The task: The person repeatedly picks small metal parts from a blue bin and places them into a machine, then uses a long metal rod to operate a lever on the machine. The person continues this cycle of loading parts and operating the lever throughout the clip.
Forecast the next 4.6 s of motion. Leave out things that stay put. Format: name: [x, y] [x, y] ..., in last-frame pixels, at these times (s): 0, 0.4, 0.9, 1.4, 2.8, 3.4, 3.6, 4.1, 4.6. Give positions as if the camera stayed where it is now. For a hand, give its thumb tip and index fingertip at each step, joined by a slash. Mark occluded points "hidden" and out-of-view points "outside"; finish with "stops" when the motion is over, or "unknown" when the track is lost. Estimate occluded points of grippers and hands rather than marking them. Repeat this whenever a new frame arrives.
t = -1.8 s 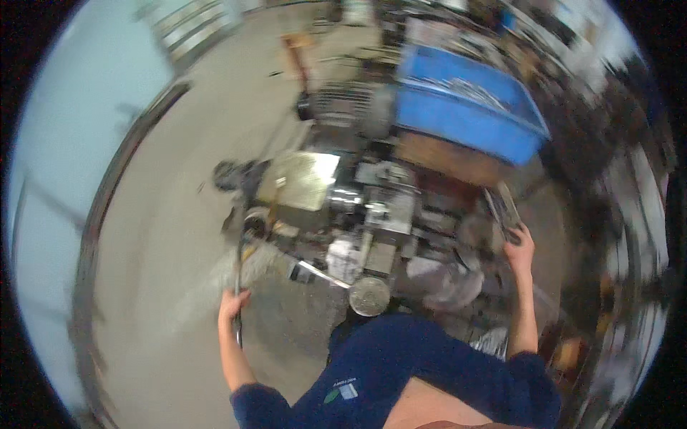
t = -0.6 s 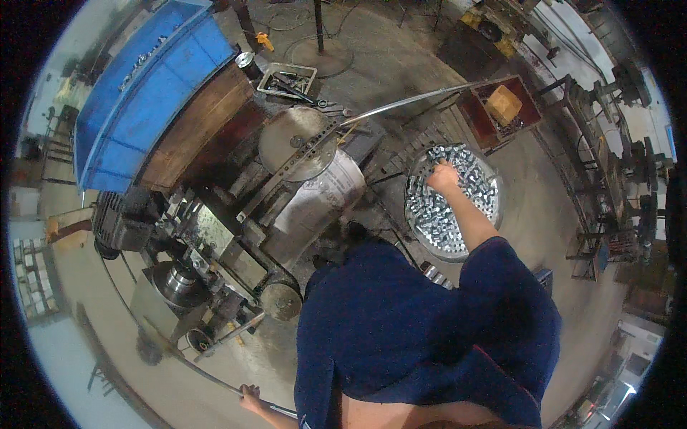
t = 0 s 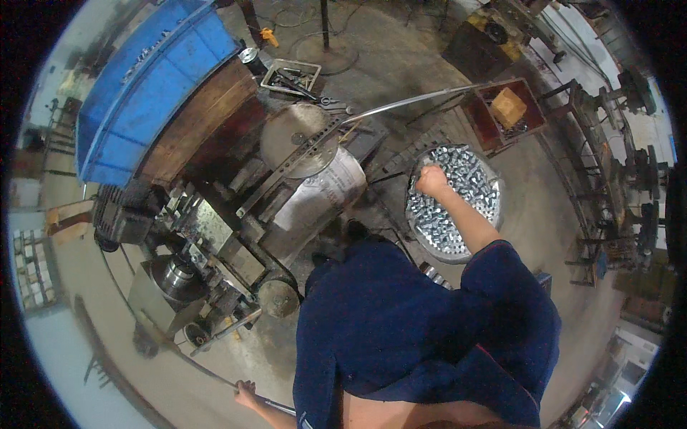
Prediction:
long steel clamping lever: [209, 372] [213, 375] [214, 374] [222, 371] [245, 373] [240, 393] [228, 398] [224, 390] [234, 390]
small shiny metal part: hidden hidden [422, 187] [410, 166] [185, 255] hidden hidden hidden [187, 262]
left hand: [239, 381]/[241, 380] [240, 381]/[241, 381] [240, 380]/[241, 381] [243, 380]/[245, 380] [267, 380]/[267, 380] [247, 398]/[245, 402] [237, 404]/[235, 407] [241, 403]/[239, 404] [253, 403]/[252, 405]
right hand: [424, 179]/[426, 177] [422, 186]/[429, 181] [422, 185]/[429, 183] [407, 175]/[405, 171] [193, 253]/[191, 241] [191, 208]/[188, 202] [189, 200]/[190, 194] [190, 220]/[188, 212] [201, 246]/[189, 242]

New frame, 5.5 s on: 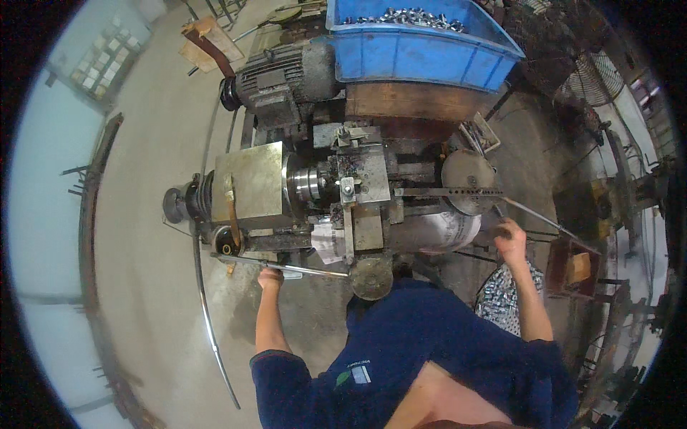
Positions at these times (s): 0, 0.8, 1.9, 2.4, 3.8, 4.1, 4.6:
steel carriage feed lever: [550, 222] [528, 249] [534, 227] stops
left hand: [280, 269]/[274, 269] [256, 254]/[259, 257] [262, 250]/[262, 257] [264, 265]/[268, 267] [201, 300]/[198, 296] [214, 333]/[218, 338] [208, 338]/[218, 345]
right hand: [501, 238]/[502, 225] [517, 244]/[521, 241] [523, 226]/[528, 220] [499, 245]/[511, 227] [342, 190]/[336, 180] [330, 192]/[330, 181] [339, 191]/[337, 184]

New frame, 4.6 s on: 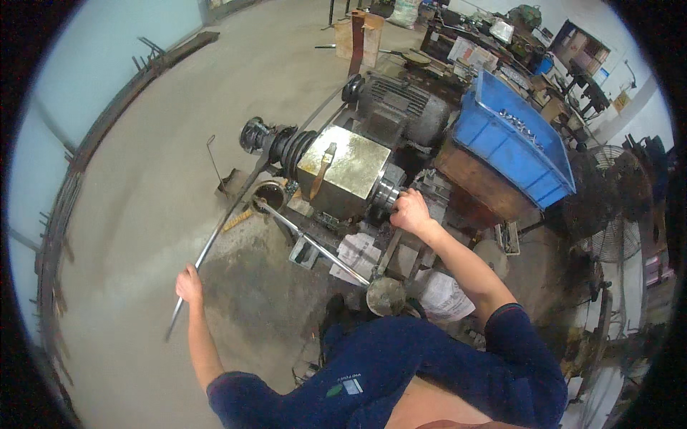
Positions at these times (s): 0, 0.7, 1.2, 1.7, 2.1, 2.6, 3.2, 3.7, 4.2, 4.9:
long steel clamping lever: [206, 249] [244, 273] [246, 253] [250, 236] [248, 224] [246, 222] [241, 253] [248, 242] [245, 262] [243, 256]
small shiny metal part: [398, 202] [391, 198] [481, 148] hidden hidden hidden hidden hidden hidden hidden
small shiny metal part: hidden hidden hidden hidden hidden [461, 360] [473, 358] [416, 209] [397, 200] [396, 195]
left hand: [190, 263]/[192, 276] [236, 291]/[236, 301] [245, 268]/[238, 270] [248, 254]/[245, 254] [242, 250]/[241, 250] [237, 249]/[233, 251] [242, 253]/[240, 254] [249, 258]/[244, 261] [243, 296]/[235, 298] [236, 296]/[233, 295]
right hand: [398, 216]/[399, 210] [394, 215]/[398, 209] [488, 175]/[489, 157] [493, 274]/[495, 260] [482, 358]/[483, 355] [458, 362]/[458, 361] [465, 361]/[465, 362] [422, 237]/[420, 223] [398, 215]/[398, 209] [396, 204]/[399, 200]

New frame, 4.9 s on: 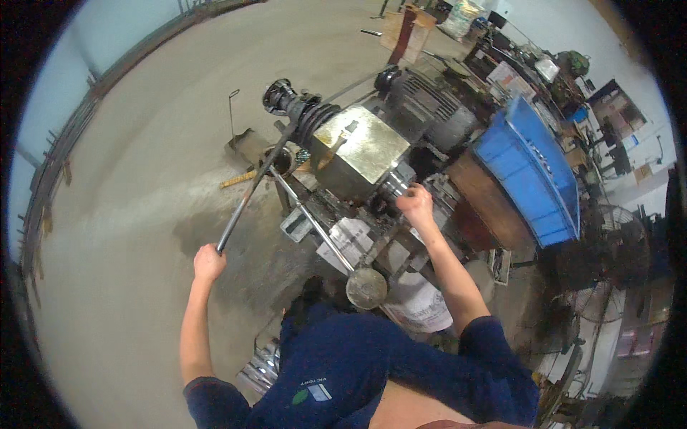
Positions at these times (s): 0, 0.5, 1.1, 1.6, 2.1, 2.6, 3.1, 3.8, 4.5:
long steel clamping lever: [236, 214] [198, 176] [213, 186] stops
steel carriage feed lever: [488, 359] [488, 359] [488, 359] [487, 361] [472, 365] [444, 372] [469, 366] [498, 357] [498, 357]
short steel cross-slide lever: [312, 220] [312, 220] [312, 220] [312, 220] [304, 217] [301, 216] [298, 218] [312, 221] [312, 221]
left hand: [219, 253]/[216, 251] [172, 202]/[170, 197] [290, 234]/[285, 228] [280, 214]/[273, 209] [289, 189]/[285, 202] [285, 188]/[284, 199] [291, 200]/[285, 208] [273, 218]/[267, 216] [285, 232]/[282, 225]
right hand: [402, 200]/[406, 198] [409, 204]/[413, 200] [450, 284]/[455, 279] [474, 350]/[488, 345] [465, 364]/[472, 363] [436, 370]/[448, 366] [461, 362]/[472, 357] [437, 347]/[453, 341] [448, 352]/[454, 349]

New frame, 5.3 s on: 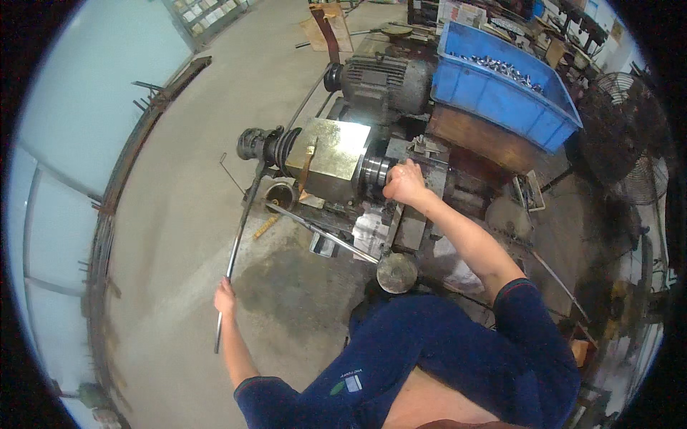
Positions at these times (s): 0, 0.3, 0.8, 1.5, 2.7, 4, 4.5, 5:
long steel clamping lever: [233, 257] [234, 258] [264, 267] [262, 250] [262, 245] [265, 220] [259, 223] [263, 246]
small shiny metal part: [391, 175] [388, 175] [392, 174] [390, 174] [502, 60] hidden hidden hidden
small shiny metal part: hidden hidden hidden hidden hidden hidden [508, 322] [523, 315]
left hand: [227, 276]/[223, 279] [234, 277]/[226, 283] [267, 288]/[261, 297] [270, 270]/[267, 274] [269, 271]/[264, 273] [258, 245]/[258, 245] [257, 246]/[255, 248] [265, 250]/[263, 251]
right hand: [395, 189]/[395, 185] [386, 189]/[391, 182] [391, 189]/[395, 179] [393, 185]/[394, 179] [503, 72]/[502, 59] [507, 329]/[510, 329] [504, 323]/[511, 326] [518, 317]/[518, 313]

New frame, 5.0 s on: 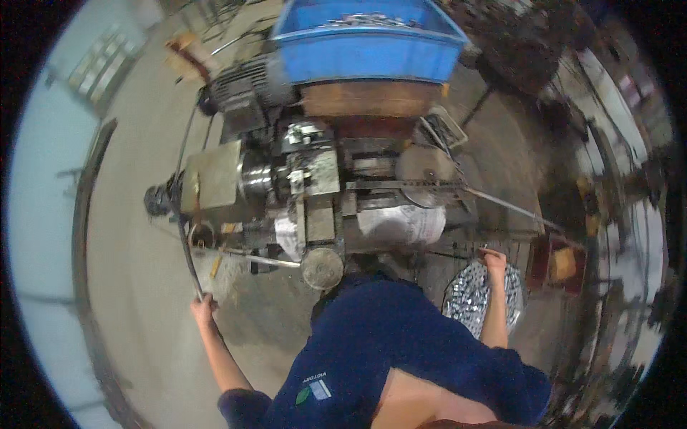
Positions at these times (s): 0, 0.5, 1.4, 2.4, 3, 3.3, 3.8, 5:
long steel clamping lever: [200, 295] [202, 296] [203, 296] [162, 302] [173, 306] stops
steel carriage feed lever: [517, 209] [517, 209] [517, 209] [517, 209] [517, 209] [512, 205] [510, 211] [491, 246]
short steel cross-slide lever: [252, 257] [252, 257] [252, 257] [252, 257] [252, 257] [252, 257] [243, 259] [239, 262]
small shiny metal part: [484, 251] [295, 182] [270, 172] [278, 177] stops
left hand: [209, 295]/[208, 297] [214, 302]/[208, 304] [222, 327]/[221, 328] [180, 297]/[173, 295] [253, 271]/[252, 270] [243, 272]/[239, 268] [226, 255]/[231, 261] [229, 254]/[235, 263]
right hand: [480, 254]/[479, 250] [306, 188]/[298, 182] [276, 179]/[277, 173] [317, 182]/[312, 174] [437, 206]/[435, 196] [485, 203]/[492, 188] [494, 208]/[497, 205] [480, 241]/[487, 237]

